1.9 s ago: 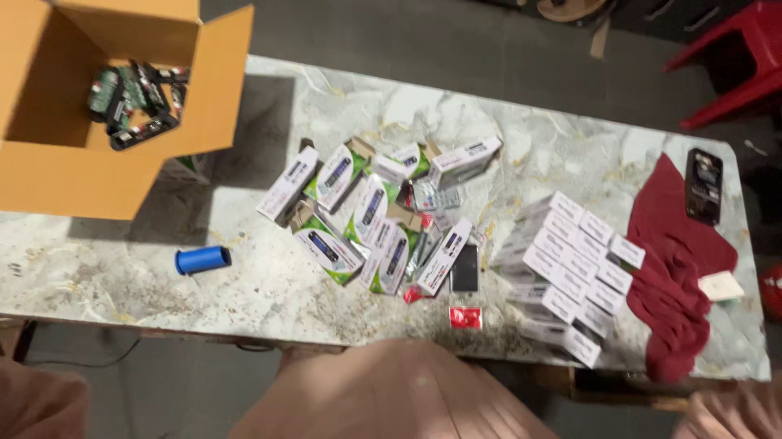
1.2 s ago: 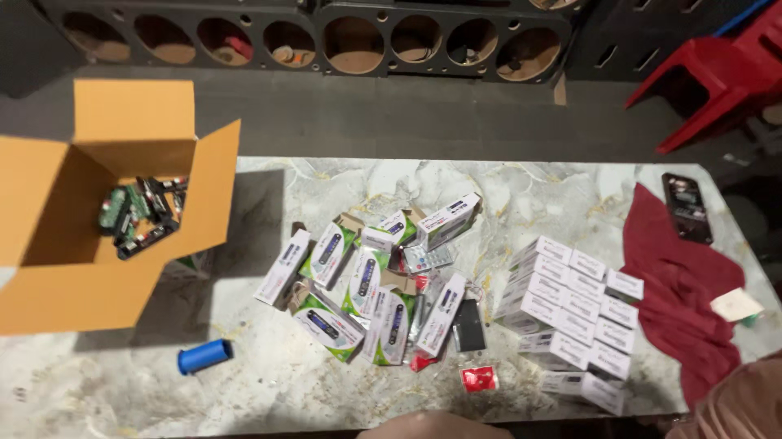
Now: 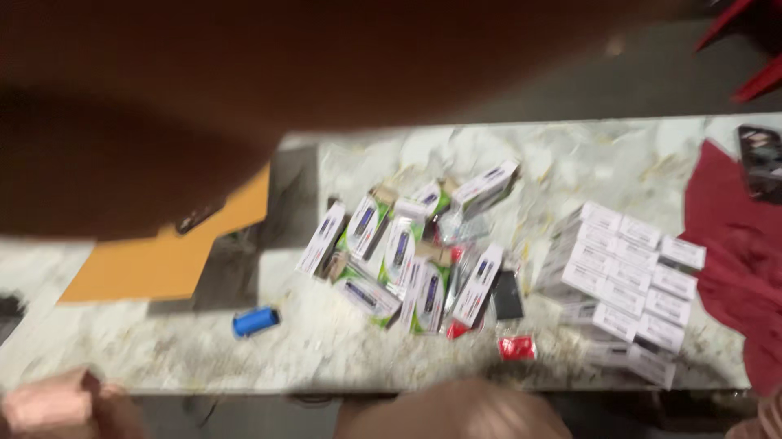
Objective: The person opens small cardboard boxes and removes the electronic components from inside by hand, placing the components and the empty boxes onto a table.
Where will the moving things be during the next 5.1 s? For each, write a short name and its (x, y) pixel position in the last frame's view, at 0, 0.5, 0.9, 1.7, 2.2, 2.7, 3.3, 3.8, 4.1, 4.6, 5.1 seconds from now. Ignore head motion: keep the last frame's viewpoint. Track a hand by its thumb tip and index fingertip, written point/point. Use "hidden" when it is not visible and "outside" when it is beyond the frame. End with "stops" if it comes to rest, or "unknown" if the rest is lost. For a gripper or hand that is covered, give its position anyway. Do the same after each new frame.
white and green product box: hidden hidden hidden (553, 257) (490, 258) (448, 247) (443, 250) (441, 262) (439, 268) (427, 259) (433, 269)
white and green product box: (477, 285) (477, 285) (470, 252) (412, 209) (400, 223) stops
left hand: (226, 195)/(211, 178) (205, 174)/(209, 158) (479, 298)/(473, 268) (446, 255)/(439, 231) (469, 277)/(470, 225) (440, 264)/(448, 219) (444, 263)/(445, 214) (452, 296)/(445, 239) (445, 306)/(448, 248) (436, 313)/(448, 229) (422, 309)/(453, 245)
right hand: (743, 278)/(768, 256) (667, 155)/(696, 101) (502, 247)/(518, 232) (535, 296)/(532, 268) (468, 257)/(498, 240) (451, 265)/(467, 243) (469, 257)/(467, 248) (456, 287)/(451, 271) (462, 280)/(453, 254) (444, 282)/(446, 237) (447, 287)/(438, 267)

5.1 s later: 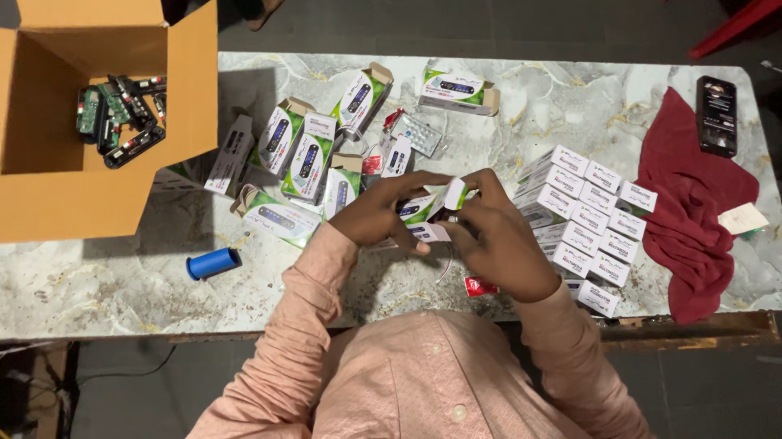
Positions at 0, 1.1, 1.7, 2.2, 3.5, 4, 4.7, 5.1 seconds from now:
white and green product box: (430, 210) (426, 221) (423, 212) (406, 197) (414, 221) (399, 231) (453, 216) (455, 206)
black circuit board module: hidden hidden hidden (480, 207) (462, 233) (21, 235) (21, 235) hidden
small remote in plastic bag: hidden hidden (453, 221) (525, 224) hidden hidden hidden hidden
left hand: (417, 252)/(450, 183) (419, 271)/(453, 186) (417, 263)/(443, 183) (411, 246)/(420, 177) (429, 242)/(400, 203) (419, 254)/(388, 205) (208, 227)/(163, 256) (272, 188)/(254, 181)
right hand: (447, 230)/(437, 208) (455, 244)/(443, 226) (451, 242)/(450, 218) (524, 226)/(533, 215) (489, 208)/(492, 207) (436, 229)/(426, 216) (441, 249)/(454, 220) (438, 239)/(452, 204)

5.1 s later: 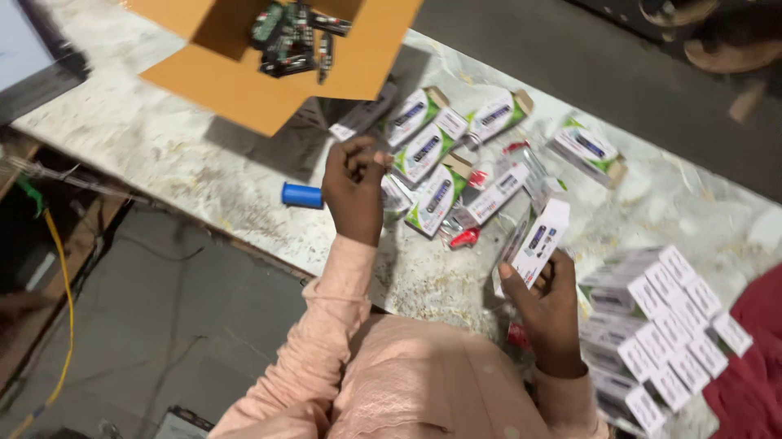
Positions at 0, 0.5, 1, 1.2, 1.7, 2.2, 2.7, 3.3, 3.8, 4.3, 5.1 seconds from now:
white and green product box: (534, 246) (540, 265) (554, 199) stops
white and green product box: hidden hidden (643, 267) (627, 269) (624, 268) (572, 246) (551, 230) (519, 272) (518, 287) (512, 300) (501, 305)
left hand: (382, 153)/(370, 139) (440, 190)/(438, 180) (478, 196)/(478, 187) (514, 199)/(515, 187) (573, 243)/(579, 232) (545, 270)/(590, 217) (549, 256)/(557, 188) (553, 297)/(546, 229) (547, 308)/(537, 227) (530, 296)/(508, 247) (486, 291)/(500, 255)
right hand: (506, 268)/(531, 243) (533, 285)/(553, 269) (623, 278)/(662, 264) (610, 292)/(646, 275) (607, 267)/(651, 268) (553, 266)/(573, 276) (545, 263)/(567, 245) (561, 255)/(548, 257) (543, 268)/(542, 258) (558, 298)/(563, 306) (553, 292)/(541, 278)

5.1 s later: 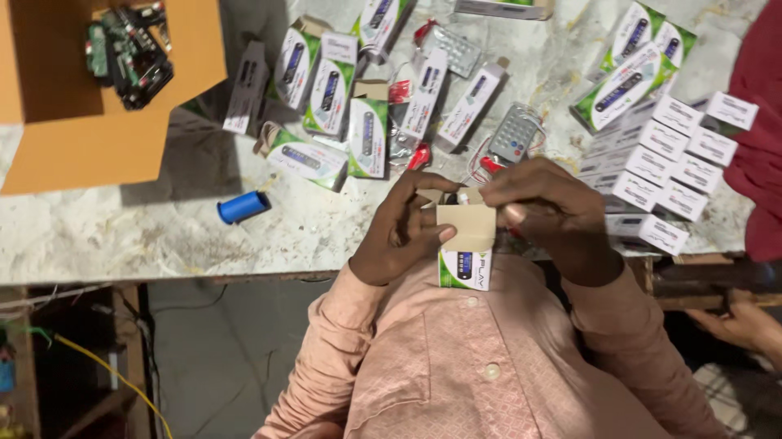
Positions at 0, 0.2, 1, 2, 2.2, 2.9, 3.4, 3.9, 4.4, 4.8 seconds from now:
white and green product box: (470, 107) (470, 107) (470, 107) (470, 107) (470, 107) (470, 107) (470, 107) (470, 107) (478, 118) (455, 130)
white and green product box: (466, 246) (464, 240) (463, 227) (446, 211) (441, 216) (403, 220) (406, 217) (408, 205) (397, 229) (397, 229)
black circuit board module: hidden hidden hidden hidden (478, 172) (512, 162) hidden hidden hidden hidden
left hand: (448, 236)/(447, 191) (451, 233)/(447, 187) (456, 221)/(481, 112) (453, 201)/(457, 108) (455, 202)/(466, 110) (418, 209)/(436, 161) (411, 188)/(420, 158) (420, 172)/(395, 151) (398, 170)/(378, 149) (467, 152)/(442, 95)
right hand: (510, 211)/(494, 199) (503, 212)/(500, 200) (471, 194)/(465, 173) (471, 185)/(470, 163) (480, 202)/(474, 179) (559, 148)/(556, 136) (456, 149)/(456, 93) (587, 159)/(581, 150) (449, 131)/(469, 111) (466, 166)/(489, 152)

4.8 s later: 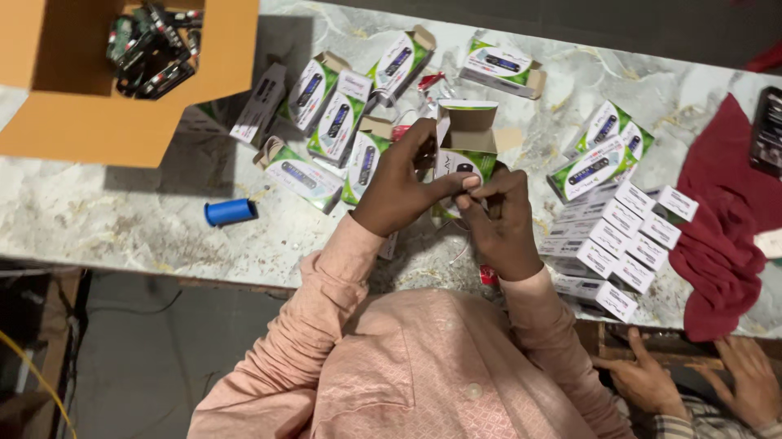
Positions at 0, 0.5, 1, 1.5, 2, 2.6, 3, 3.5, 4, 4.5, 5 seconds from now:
white and green product box: (464, 159) (478, 139) stops
white and green product box: (591, 169) (591, 169) (587, 163) (517, 175) (496, 197) (494, 223) (484, 224) (471, 198) (490, 180) (484, 193) (474, 183)
black circuit board module: hidden hidden hidden hidden hidden hidden hidden hidden hidden (470, 191) (497, 177)
left hand: (466, 183)/(451, 131) (437, 164)/(408, 132) (427, 152)/(419, 124) (489, 207)/(516, 125) (483, 225)/(519, 147) (503, 265)/(539, 160) (497, 253)/(524, 171) (488, 225)/(493, 175) (489, 205)/(508, 135) (489, 202)/(513, 130) (481, 191)/(491, 143)
right hand: (462, 196)/(483, 188) (495, 200)/(497, 175) (602, 122)/(668, 104) (489, 208)/(531, 165) (513, 216)/(511, 170) (529, 188)/(533, 169) (514, 201)/(486, 183) (512, 202)/(512, 189) (482, 229)/(475, 185) (512, 205)/(514, 193) (567, 190)/(571, 191)

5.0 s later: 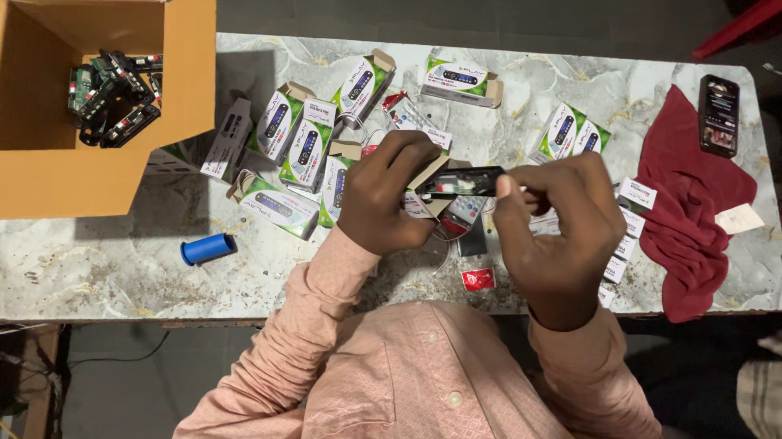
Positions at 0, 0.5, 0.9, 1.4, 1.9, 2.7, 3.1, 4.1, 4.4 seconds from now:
white and green product box: (424, 189) (419, 204) (374, 195) (383, 149) (300, 123) (325, 126) stops
white and green product box: (558, 132) (558, 132) (558, 132) (558, 132) (558, 132) (544, 123) (516, 120) (419, 153) (477, 188)
black circuit board module: (464, 183) (481, 180) (145, 77) stops
left hand: (436, 197)/(436, 150) (414, 225)/(407, 182) (387, 214)/(363, 174) (405, 173)/(358, 129) (329, 145)/(269, 96) (357, 172)/(340, 150) (387, 166)/(354, 125) (465, 191)/(495, 155) (467, 208)/(501, 154)
right hand: (509, 184)/(512, 185) (454, 177)/(457, 171) (395, 209)/(391, 174) (587, 209)/(585, 201) (498, 196)/(500, 188) (497, 153)/(518, 142) (496, 140)/(531, 130) (486, 198)/(510, 146) (511, 191)/(530, 152)

